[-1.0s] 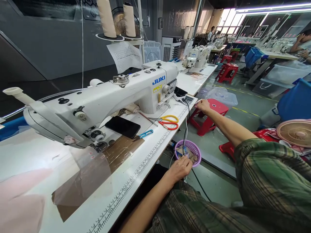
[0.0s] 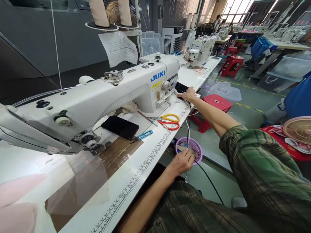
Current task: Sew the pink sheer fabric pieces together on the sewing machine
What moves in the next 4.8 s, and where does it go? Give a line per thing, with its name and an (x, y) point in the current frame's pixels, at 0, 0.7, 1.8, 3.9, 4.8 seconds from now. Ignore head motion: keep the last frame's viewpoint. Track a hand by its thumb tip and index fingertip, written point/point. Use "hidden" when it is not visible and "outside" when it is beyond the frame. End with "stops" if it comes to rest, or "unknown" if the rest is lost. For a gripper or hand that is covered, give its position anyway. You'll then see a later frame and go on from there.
white cable: (188, 129) (196, 127) (197, 110) hidden (240, 128)
left hand: (191, 159)/(191, 159) (210, 158)/(210, 155) (193, 133)/(194, 129) unknown
right hand: (177, 96)/(188, 88) (176, 95)/(187, 87) (200, 103)/(197, 105) unknown

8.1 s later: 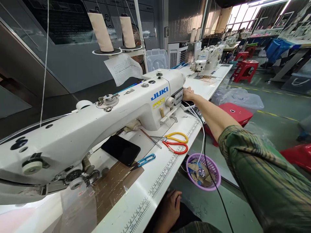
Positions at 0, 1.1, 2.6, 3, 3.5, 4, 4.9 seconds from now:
pink sheer fabric piece: (73, 210) (73, 210) (79, 225) (85, 215) (81, 216) outside outside
left hand: (178, 197)/(182, 197) (186, 222)/(189, 207) (68, 197)/(76, 189) (76, 190)/(87, 185) (69, 191)/(79, 180) outside outside

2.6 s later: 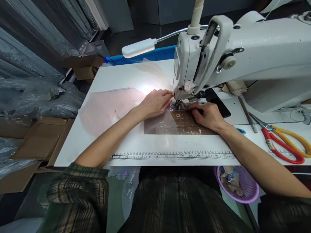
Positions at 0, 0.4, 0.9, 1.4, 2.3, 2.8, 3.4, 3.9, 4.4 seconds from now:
black smartphone: (217, 104) (217, 104) (215, 97) (224, 102) stops
left hand: (170, 103)/(170, 102) (170, 102)/(171, 105) (169, 100)/(171, 98) (165, 151)/(167, 149) (167, 149)/(167, 148) (167, 152)/(166, 151) (166, 147)/(168, 146) (166, 144)/(165, 145) (167, 145)/(169, 144)
right hand: (194, 111)/(187, 112) (198, 106)/(195, 106) (204, 106)/(215, 92) (184, 122)/(173, 121) (181, 122)/(172, 120) (181, 122)/(171, 120) stops

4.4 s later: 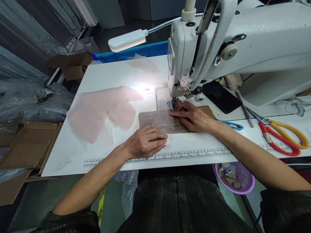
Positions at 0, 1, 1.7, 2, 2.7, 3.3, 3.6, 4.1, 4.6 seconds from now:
pink sheer fabric piece: (162, 122) (162, 124) (165, 119) (165, 119) (165, 118) (166, 116) (166, 114) (165, 113) (163, 110)
left hand: (165, 145)/(167, 144) (166, 143)/(167, 132) (169, 114)/(172, 106) (169, 116)/(173, 106) (170, 116)/(173, 106) (171, 121)/(173, 116) (171, 120)/(172, 113) (172, 114)/(171, 108) (170, 109)/(169, 104)
right hand: (180, 118)/(169, 116) (181, 124)/(170, 125) (182, 121)/(172, 120) (183, 121)/(173, 120) (183, 120)/(173, 119) (182, 120)/(173, 118) (182, 120)/(173, 115) stops

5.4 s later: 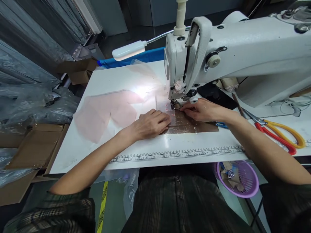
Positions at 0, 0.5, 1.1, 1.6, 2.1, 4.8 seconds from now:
right hand: (186, 111)/(180, 113) (183, 114)/(176, 113) (182, 116)/(172, 112) (181, 118)/(173, 114) (180, 116)/(172, 111) unknown

